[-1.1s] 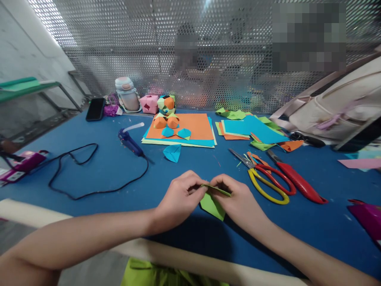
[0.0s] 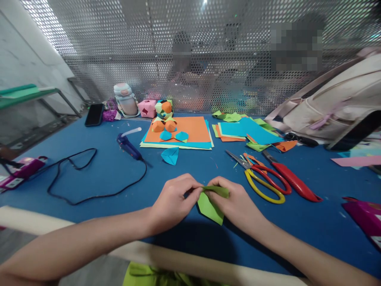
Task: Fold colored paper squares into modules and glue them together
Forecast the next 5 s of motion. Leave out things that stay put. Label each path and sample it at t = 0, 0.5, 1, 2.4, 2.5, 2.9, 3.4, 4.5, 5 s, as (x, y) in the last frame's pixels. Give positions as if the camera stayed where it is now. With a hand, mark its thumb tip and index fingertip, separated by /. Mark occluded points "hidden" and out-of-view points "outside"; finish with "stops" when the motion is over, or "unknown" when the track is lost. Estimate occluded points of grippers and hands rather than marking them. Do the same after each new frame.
left hand: (200, 189)/(206, 194) (199, 187)/(207, 193) (199, 193)/(204, 195) (196, 195)/(195, 195) (196, 193)/(194, 193) (195, 193)/(194, 194) (196, 196)/(195, 195) (196, 197)/(193, 196) (196, 196)/(191, 195)
right hand: (209, 191)/(207, 194) (210, 190)/(208, 194) (210, 194)/(209, 197) (213, 196)/(204, 197) (214, 197)/(202, 194) (207, 192)/(202, 188) (205, 194)/(202, 195) (211, 192)/(211, 198) (211, 190)/(211, 190)

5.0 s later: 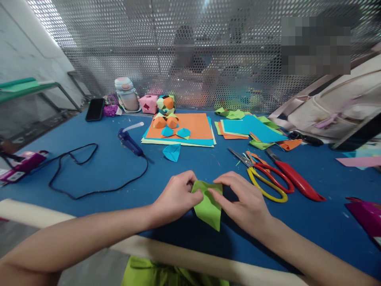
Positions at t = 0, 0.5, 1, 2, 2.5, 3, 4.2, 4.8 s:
left hand: (198, 193)/(193, 192) (198, 192)/(196, 193) (199, 190)/(195, 191) (200, 192)/(197, 194) (200, 192)/(196, 192) (202, 191)/(198, 194) (204, 190)/(214, 185) (204, 192)/(215, 184)
right hand: (213, 188)/(213, 188) (216, 194)/(206, 194) (214, 197)/(201, 188) (209, 189)/(205, 186) (212, 188)/(208, 194) (210, 188)/(210, 195) (208, 189)/(205, 196) (208, 188)/(207, 196)

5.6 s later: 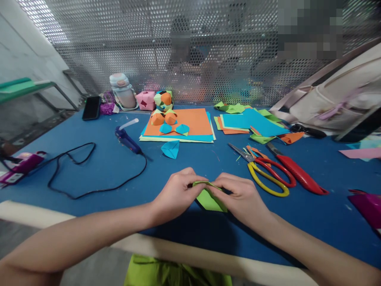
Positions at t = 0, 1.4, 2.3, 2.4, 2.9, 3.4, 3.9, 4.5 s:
green folded paper: (210, 198) (207, 185) (203, 187) (203, 187) (205, 188) (205, 191) (205, 192) (201, 186)
left hand: (204, 184)/(211, 184) (207, 183)/(202, 182) (206, 189)/(203, 183) (205, 189)/(203, 183) (205, 188)/(202, 184) (205, 189)/(204, 187) (204, 187)/(202, 186) (204, 180)/(202, 179)
right hand: (210, 186)/(210, 194) (214, 181)/(212, 168) (218, 186)/(201, 181) (218, 187)/(201, 180) (210, 182)/(207, 176) (210, 182)/(207, 186) (208, 186)/(204, 187) (210, 182)/(202, 186)

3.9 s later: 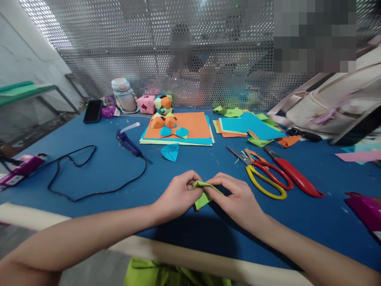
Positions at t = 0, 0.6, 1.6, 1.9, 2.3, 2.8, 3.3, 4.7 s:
green folded paper: (204, 194) (200, 189) (208, 188) (209, 189) (210, 189) (202, 190) stops
left hand: (203, 190)/(201, 188) (203, 183)/(201, 181) (202, 181)/(210, 180) (200, 182)/(209, 179) (204, 188)/(211, 182) (204, 182)/(209, 189) (201, 184)/(208, 185) (198, 179)/(201, 188)
right hand: (207, 188)/(203, 189) (209, 185)/(201, 188) (211, 184)/(216, 193) (212, 185)/(218, 193) (212, 185)/(218, 194) (210, 180)/(204, 179) (208, 181)/(200, 180) (209, 182)/(203, 186)

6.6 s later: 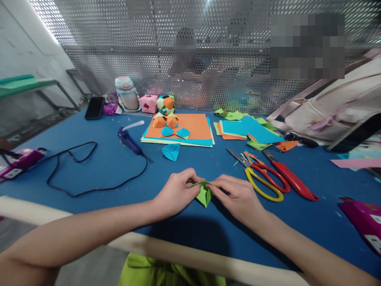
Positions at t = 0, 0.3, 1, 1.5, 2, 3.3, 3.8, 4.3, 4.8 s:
green folded paper: (204, 194) (206, 191) (204, 186) (203, 188) (201, 189) (205, 192) (206, 194) (206, 194) (208, 191)
left hand: (201, 184)/(199, 188) (200, 185)/(194, 186) (198, 186)/(205, 175) (198, 184)/(201, 191) (203, 183)/(194, 190) (202, 178)/(204, 189) (203, 179)/(205, 189) (203, 181)/(209, 186) (206, 176)/(211, 182)
right hand: (211, 185)/(207, 191) (214, 180)/(206, 185) (210, 181)/(211, 185) (211, 184)/(208, 184) (209, 185)/(204, 180) (210, 181)/(202, 186) (209, 183)/(201, 185) (211, 182)/(205, 186) (212, 177)/(204, 181)

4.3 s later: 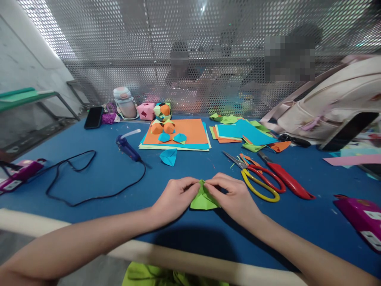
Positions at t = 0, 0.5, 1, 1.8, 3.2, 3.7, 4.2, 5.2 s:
green folded paper: (203, 197) (205, 195) (205, 194) (204, 193) (203, 197) (202, 200) (200, 200) (200, 205)
right hand: (207, 185)/(202, 190) (208, 181)/(201, 184) (209, 181)/(201, 184) (206, 181)/(199, 180) (206, 182)/(203, 186) (206, 183)/(203, 190) stops

